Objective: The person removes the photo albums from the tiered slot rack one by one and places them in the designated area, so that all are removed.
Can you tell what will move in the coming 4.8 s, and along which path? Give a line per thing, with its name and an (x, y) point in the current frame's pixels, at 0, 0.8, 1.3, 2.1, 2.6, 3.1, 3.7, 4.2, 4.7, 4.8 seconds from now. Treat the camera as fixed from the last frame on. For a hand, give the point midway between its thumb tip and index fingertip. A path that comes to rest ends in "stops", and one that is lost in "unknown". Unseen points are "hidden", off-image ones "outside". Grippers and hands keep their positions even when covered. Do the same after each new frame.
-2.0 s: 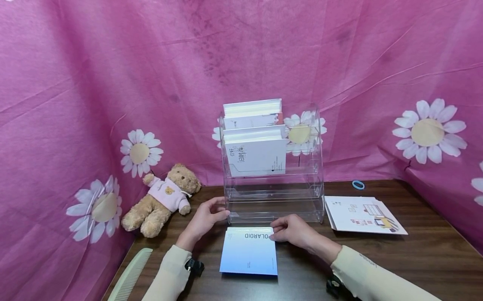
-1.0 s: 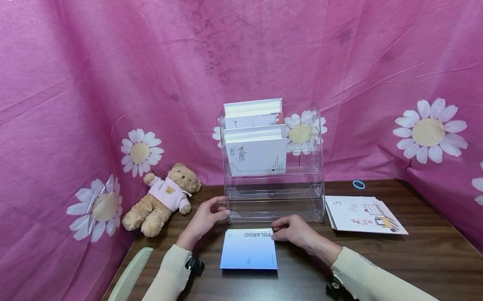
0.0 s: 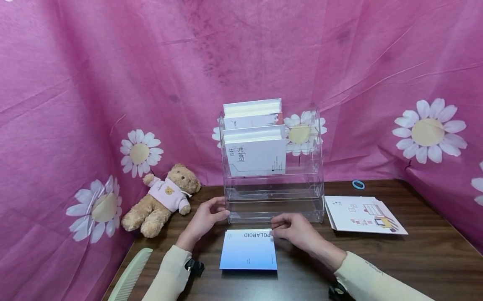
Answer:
right hand: (275, 231) (278, 205) (282, 186) (292, 154) (293, 144) (288, 142) stops

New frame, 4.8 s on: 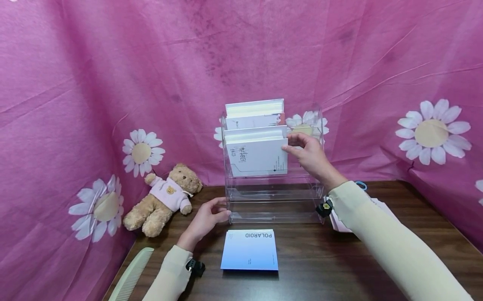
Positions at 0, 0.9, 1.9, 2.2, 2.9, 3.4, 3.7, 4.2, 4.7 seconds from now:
white photo album with black Chinese lettering: (257, 155) (257, 152) (259, 150) (260, 150) (263, 148) (264, 147) (265, 149) (269, 156) (276, 164)
right hand: (289, 142) (288, 139) (291, 138) (291, 138) (295, 136) (299, 134) (300, 136) (305, 143) (314, 152)

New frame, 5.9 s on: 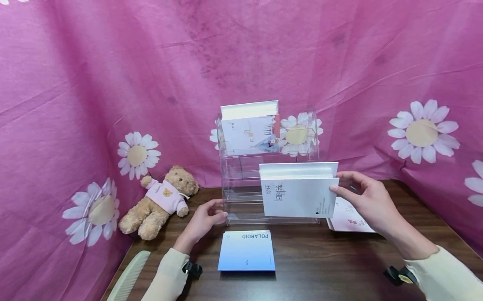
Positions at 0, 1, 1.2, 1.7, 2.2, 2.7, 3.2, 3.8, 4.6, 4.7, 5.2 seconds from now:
white photo album with black Chinese lettering: (299, 194) (317, 233) (317, 243) (321, 256) (320, 265) (319, 266) (318, 265) (317, 263) (314, 263) stops
right hand: (341, 183) (360, 225) (361, 233) (365, 248) (362, 253) (360, 254) (360, 251) (358, 248) (351, 247) stops

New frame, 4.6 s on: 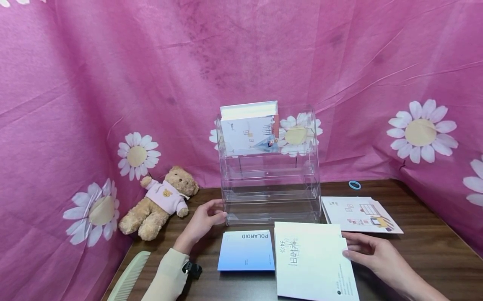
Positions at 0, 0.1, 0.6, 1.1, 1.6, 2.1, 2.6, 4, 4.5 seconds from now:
right hand: (350, 247) (350, 247) (349, 250) (348, 252) (346, 251) (346, 250) (347, 249) (340, 211) (328, 185)

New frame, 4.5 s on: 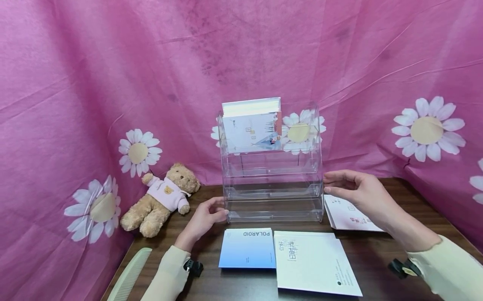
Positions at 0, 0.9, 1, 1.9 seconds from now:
right hand: (331, 184) (301, 137) (299, 133) (283, 108)

